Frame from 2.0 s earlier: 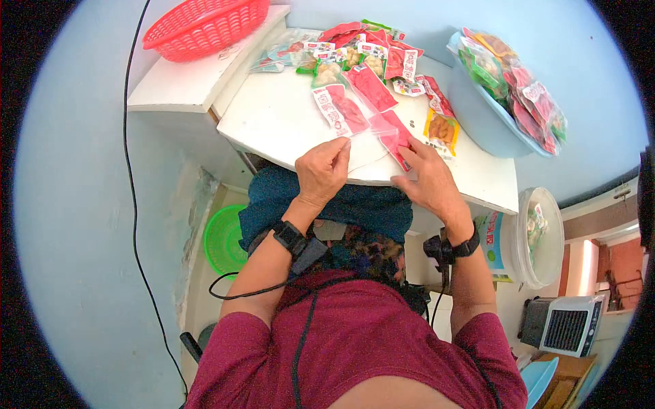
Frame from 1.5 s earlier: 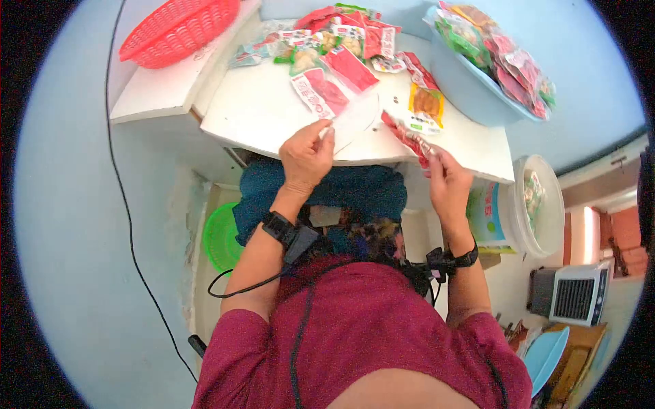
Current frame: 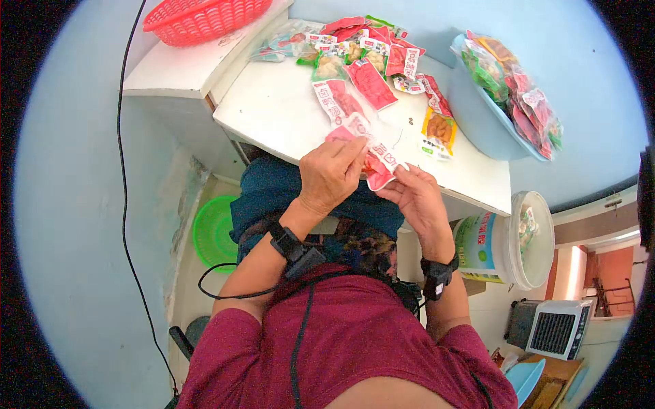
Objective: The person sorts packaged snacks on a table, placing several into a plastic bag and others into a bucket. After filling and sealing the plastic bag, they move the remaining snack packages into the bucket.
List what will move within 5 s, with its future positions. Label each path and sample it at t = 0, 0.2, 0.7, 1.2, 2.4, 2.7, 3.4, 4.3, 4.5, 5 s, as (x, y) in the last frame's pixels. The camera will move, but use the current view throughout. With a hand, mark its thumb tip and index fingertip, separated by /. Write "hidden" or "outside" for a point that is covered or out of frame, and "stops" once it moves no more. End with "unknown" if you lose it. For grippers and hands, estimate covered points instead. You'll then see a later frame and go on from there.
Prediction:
clear plastic zip bag: (353, 121) (350, 121) (338, 118) (337, 116) (338, 120) stops
red snack packet: (368, 152) (332, 130) (315, 115) (311, 112) (312, 113) (313, 112) (315, 113) (317, 115) (318, 115) (311, 113)
red snack packet: (372, 85) (372, 85) (372, 85) (372, 85) (373, 91) (386, 113) (414, 162) (404, 182) (397, 177) (369, 136)
left hand: (360, 150)/(362, 139) (358, 151)/(360, 140) (355, 154)/(358, 140) (357, 150)/(358, 139) (352, 152)/(351, 152) (350, 150)/(349, 150) (350, 149)/(348, 151) (355, 153)/(357, 146) (361, 153)/(363, 142) (362, 153)/(364, 141)
right hand: (400, 166)/(386, 163) (375, 148)/(362, 146) (340, 130)/(341, 123) (348, 142)/(344, 142) (389, 125)/(377, 105) (403, 151)/(394, 132) (423, 196)/(420, 183) (435, 191)/(425, 181) (425, 189)/(413, 171) (393, 153)/(385, 137)

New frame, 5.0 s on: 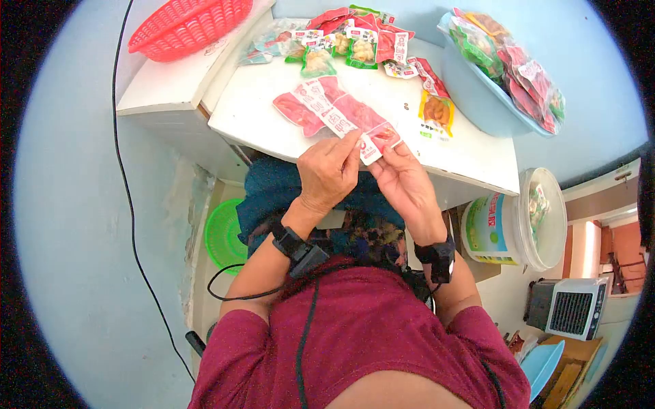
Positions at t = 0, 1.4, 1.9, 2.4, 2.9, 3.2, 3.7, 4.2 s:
red snack packet: (360, 126) (332, 95) stops
red snack packet: (429, 79) (429, 79) (428, 75) (426, 72) (413, 79) (401, 90) (398, 98) (399, 106)
left hand: (355, 144)/(356, 132) (349, 144)/(349, 134) (350, 143)/(349, 140) (351, 142)/(349, 140) (351, 143)/(350, 140) (347, 140)/(345, 138) (344, 137)/(342, 135) (343, 137)/(341, 134)
right hand: (388, 141)/(378, 125) (370, 140)/(363, 132) (429, 97)/(432, 92) (415, 94)/(423, 91) (395, 100)/(396, 100) (395, 122)/(392, 115) (401, 133)/(403, 117) (388, 138)/(390, 116)

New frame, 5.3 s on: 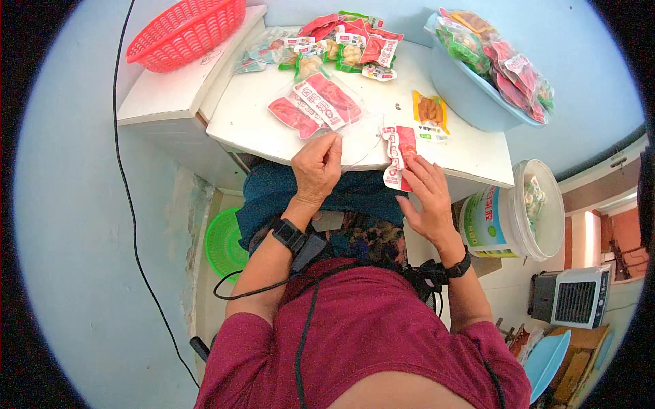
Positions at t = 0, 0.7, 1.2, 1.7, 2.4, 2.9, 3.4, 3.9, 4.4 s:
red snack packet: (400, 157) (399, 156) (415, 138) (412, 167) (356, 144) (309, 117) (301, 118) (289, 112) (294, 112)
left hand: (338, 140)/(335, 137) (337, 141)/(335, 136) (339, 141)/(336, 137) (346, 143)/(344, 137) (351, 142)/(348, 131) (350, 143)/(346, 130) (349, 144)/(346, 130) (344, 143)/(342, 131) (349, 165)/(347, 144)
right hand: (407, 195)/(405, 171) (394, 176)/(397, 115) (414, 131)/(438, 114) (442, 160)/(441, 158) (382, 154)/(379, 142) (344, 140)/(341, 129) (341, 140)/(339, 139) (327, 122)/(326, 122) (370, 137)/(368, 141)

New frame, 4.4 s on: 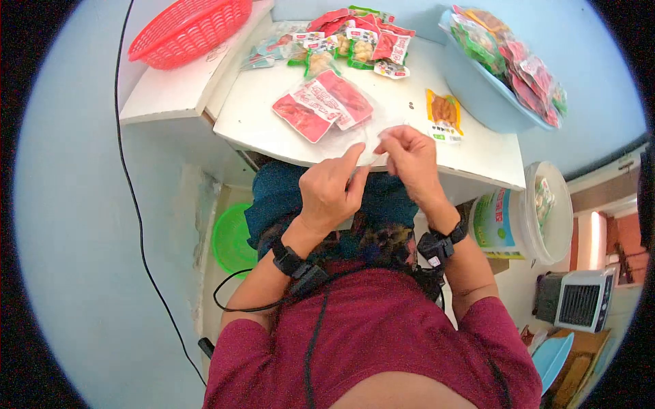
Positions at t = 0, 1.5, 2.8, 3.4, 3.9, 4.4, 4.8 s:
clear plastic zip bag: (335, 117) (346, 118) (367, 101) (394, 109) (398, 97) (397, 97) (405, 106)
left hand: (363, 168)/(361, 146) (340, 191)/(346, 171) (304, 107)/(315, 91) (296, 59)/(301, 56) (312, 46)/(312, 30) (317, 46)/(312, 20) (433, 61)/(417, 45)
right hand: (385, 138)/(382, 142) (409, 128)/(408, 118) (423, 83)/(422, 77) (455, 66)/(448, 74) (468, 60)/(455, 59) (465, 61)/(453, 57) (467, 65)/(457, 61)

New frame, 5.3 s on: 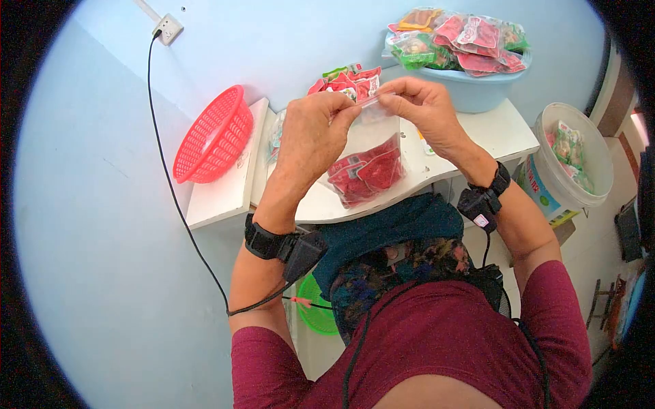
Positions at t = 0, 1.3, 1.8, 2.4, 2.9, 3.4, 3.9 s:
clear plastic zip bag: (363, 153) (366, 155) (361, 156) (350, 146) (362, 159) (361, 175) (373, 188)
left hand: (356, 110)/(350, 107) (345, 129)/(338, 123) (336, 136)/(329, 131) (313, 110)/(310, 107) (327, 142)/(321, 138) (342, 151)/(340, 161) (359, 173)/(362, 172)
right hand: (382, 97)/(376, 96) (379, 109)/(378, 107) (386, 109)/(384, 111) (375, 112)/(368, 109) (376, 171)/(370, 157) (387, 195)/(383, 186) (397, 194)/(384, 149)

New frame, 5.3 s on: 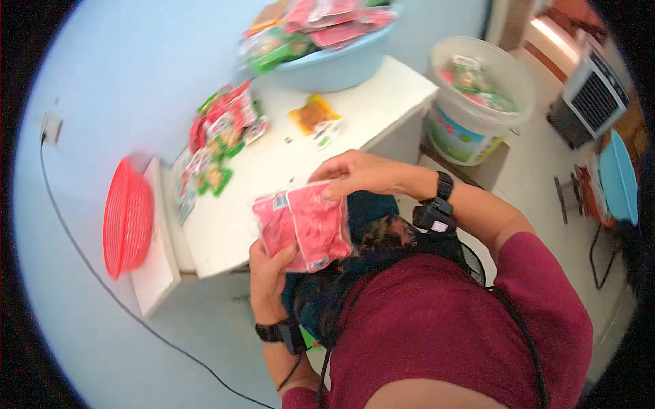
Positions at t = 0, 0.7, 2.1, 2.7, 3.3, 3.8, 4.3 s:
clear plastic zip bag: (304, 226) (382, 166) (496, 86) stops
yellow snack packet: (316, 120) (316, 120) (316, 120) (316, 120) (316, 120) (301, 120) (289, 120)
left hand: (295, 246)/(286, 222) (309, 213)/(327, 200) (293, 239)/(303, 231) (298, 242)/(306, 235) (279, 234)/(285, 226) (195, 204)/(197, 198) (203, 152)/(193, 153)
right hand: (323, 197)/(313, 189) (411, 144)/(402, 142) (519, 55)/(521, 53) (503, 90)/(505, 87) (366, 120)/(357, 99) (305, 136)/(295, 111) (295, 135)/(283, 109)

